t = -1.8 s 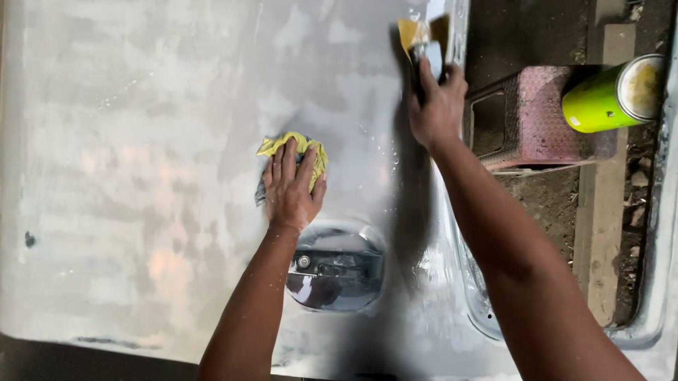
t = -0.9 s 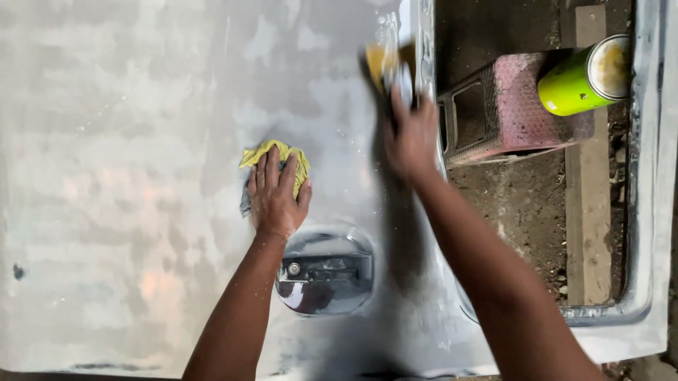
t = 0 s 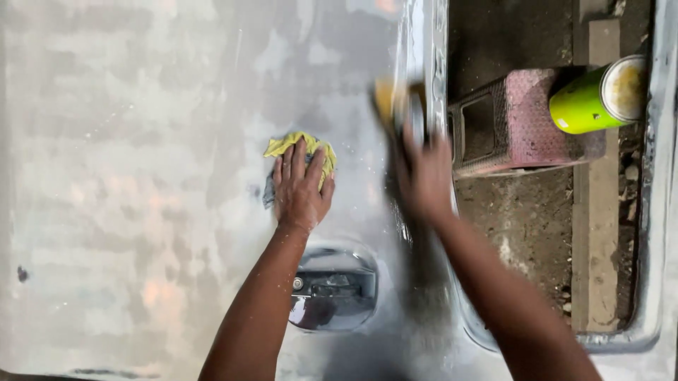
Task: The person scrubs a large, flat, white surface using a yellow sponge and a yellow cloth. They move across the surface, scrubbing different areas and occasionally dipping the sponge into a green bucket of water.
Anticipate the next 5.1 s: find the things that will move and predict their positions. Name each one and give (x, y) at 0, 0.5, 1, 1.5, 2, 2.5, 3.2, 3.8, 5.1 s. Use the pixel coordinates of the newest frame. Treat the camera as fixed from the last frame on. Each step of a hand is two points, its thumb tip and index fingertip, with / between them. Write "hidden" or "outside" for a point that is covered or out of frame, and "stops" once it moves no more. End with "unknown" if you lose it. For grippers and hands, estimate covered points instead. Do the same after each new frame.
yellow cloth: (302, 153) (246, 161) (247, 158) (247, 157) (250, 157) (247, 158) (289, 155) (319, 159) (320, 155)
sanding block with yellow sandpaper: (405, 111) (401, 88) (423, 278) (411, 86) (411, 187) (403, 278) (394, 225) (386, 69) (401, 248)
left hand: (332, 177)/(321, 149) (276, 183)/(259, 158) (278, 178)/(261, 156) (280, 176)/(263, 155) (281, 175)/(264, 153) (281, 175)/(264, 152) (321, 181)/(310, 153) (342, 188)/(336, 161) (345, 189)/(339, 160)
right hand: (398, 156)/(403, 119) (396, 132)/(404, 92) (417, 319)/(424, 283) (403, 133)/(413, 92) (402, 229)/(413, 193) (406, 328)/(404, 290) (397, 273)/(395, 238) (378, 114)/(387, 72) (401, 294)/(404, 258)

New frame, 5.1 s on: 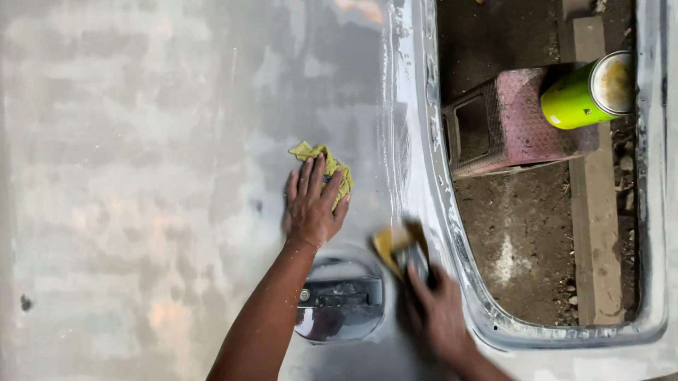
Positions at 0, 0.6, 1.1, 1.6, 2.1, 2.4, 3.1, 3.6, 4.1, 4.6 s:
yellow cloth: (323, 166) (325, 166) (327, 168) (324, 166) (303, 160) stops
sanding block with yellow sandpaper: (408, 255) (422, 214) (403, 122) (415, 298) (416, 277) (409, 168) (423, 196) (398, 105) (373, 37) (398, 226)
left hand: (349, 199)/(342, 170) (348, 197)/(341, 170) (350, 198)/(342, 172) (346, 198)/(339, 171) (329, 185)/(315, 161) stops
right hand: (410, 301)/(412, 265) (422, 263)/(426, 226) (395, 165)/(405, 124) (425, 348)/(419, 312) (423, 315)/(427, 278) (407, 217)/(413, 176) (414, 241)/(423, 204) (398, 149)/(399, 116) (372, 86)/(375, 39) (401, 276)/(403, 236)

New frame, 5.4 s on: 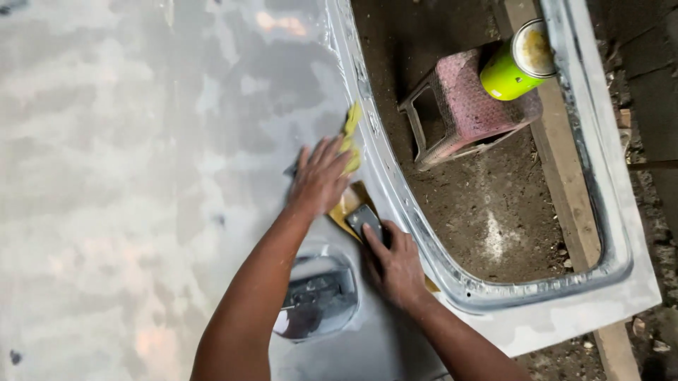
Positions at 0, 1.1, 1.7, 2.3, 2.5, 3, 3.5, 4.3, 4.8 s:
yellow cloth: (347, 146) (327, 180) (424, 314) (449, 307) (376, 323) (210, 359) (207, 370) (227, 370) (224, 373)
sanding block with yellow sandpaper: (361, 218) (458, 271) (487, 270) (489, 284) (490, 285) (374, 357) (359, 374) (385, 362) (397, 365)
left hand: (352, 178)/(351, 152) (335, 200)/(321, 174) (418, 358)/(414, 327) (471, 354)/(467, 329) (484, 369)/(481, 354) outside/(204, 374) outside (268, 378)/(239, 374) outside/(233, 380)
right hand: (368, 262)/(365, 227) (458, 308)/(466, 280) (490, 302)/(497, 273) (495, 318)/(499, 289) (498, 320)/(498, 292) (407, 379)/(381, 368) outside (416, 372)/(390, 376) (433, 379)/outside

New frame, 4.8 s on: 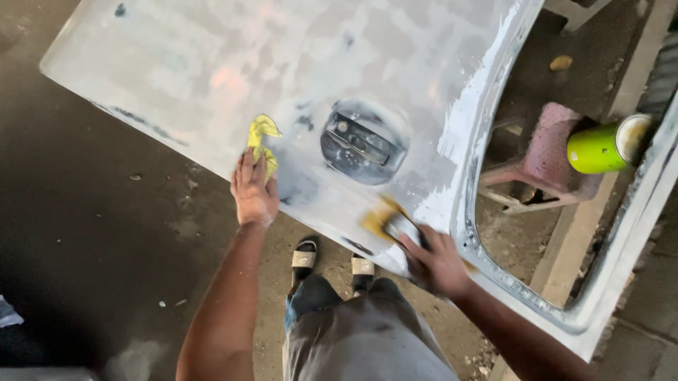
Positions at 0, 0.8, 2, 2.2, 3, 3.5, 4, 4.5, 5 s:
yellow cloth: (262, 142) (261, 140) (283, 143) (284, 141) (341, 172) (268, 167) (195, 120) (195, 117) (197, 104)
sanding block with yellow sandpaper: (397, 226) (405, 242) (431, 238) (422, 231) (416, 187) (364, 218) (245, 117) (244, 86) (246, 130)
left hand: (274, 177)/(262, 154) (270, 179)/(262, 154) (297, 174)/(292, 150) (295, 170)/(286, 147) (351, 209)/(350, 181) (272, 190)/(261, 166) (196, 141)/(185, 120) (197, 135)/(185, 111) (198, 121)/(188, 98)
right hand: (411, 258)/(400, 236) (410, 276)/(403, 253) (432, 251)/(433, 260) (422, 242)/(421, 248) (405, 219)/(412, 196) (374, 250)/(366, 228) (255, 146)/(239, 119) (253, 123)/(242, 89) (263, 164)/(242, 134)

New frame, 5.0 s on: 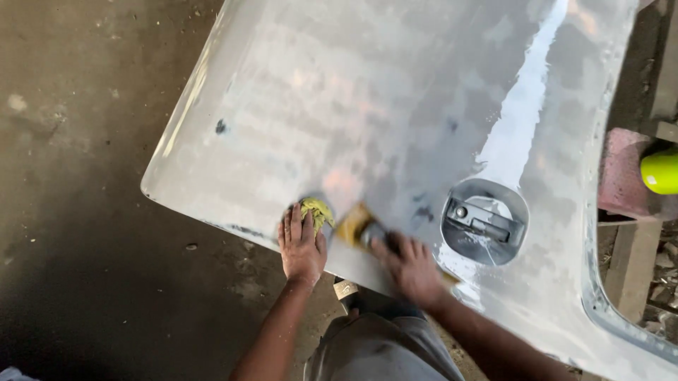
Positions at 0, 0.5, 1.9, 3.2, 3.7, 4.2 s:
yellow cloth: (315, 213) (313, 158) (355, 121) (387, 93) stops
sanding block with yellow sandpaper: (370, 233) (403, 110) (427, 132) (423, 147) (423, 101) (492, 32)
left hand: (319, 229)/(305, 208) (320, 176)/(305, 155) (360, 140)/(353, 117) (391, 109)/(383, 88) stops
right hand: (391, 264)/(372, 240) (413, 166)/(425, 120) (435, 165)/(436, 129) (445, 173)/(429, 146) (444, 142)/(432, 111) (491, 74)/(496, 33)

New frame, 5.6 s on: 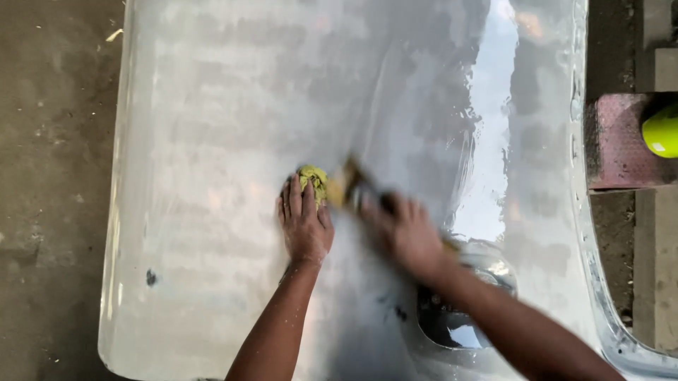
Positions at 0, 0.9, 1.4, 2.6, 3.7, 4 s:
yellow cloth: (311, 184) (311, 187) (311, 187) (314, 187) (273, 220) (247, 277)
sanding block with yellow sandpaper: (360, 193) (375, 109) (369, 194) (429, 167) (292, 207) (299, 99)
left hand: (322, 201)/(308, 181) (320, 205)/(305, 182) (320, 207)/(305, 184) (324, 208)/(309, 183) (293, 242)/(273, 223) (257, 306)/(235, 287)
right hand: (391, 229)/(365, 199) (397, 152)/(385, 111) (407, 223)/(376, 201) (455, 212)/(437, 179) (320, 235)/(292, 212) (314, 130)/(298, 98)

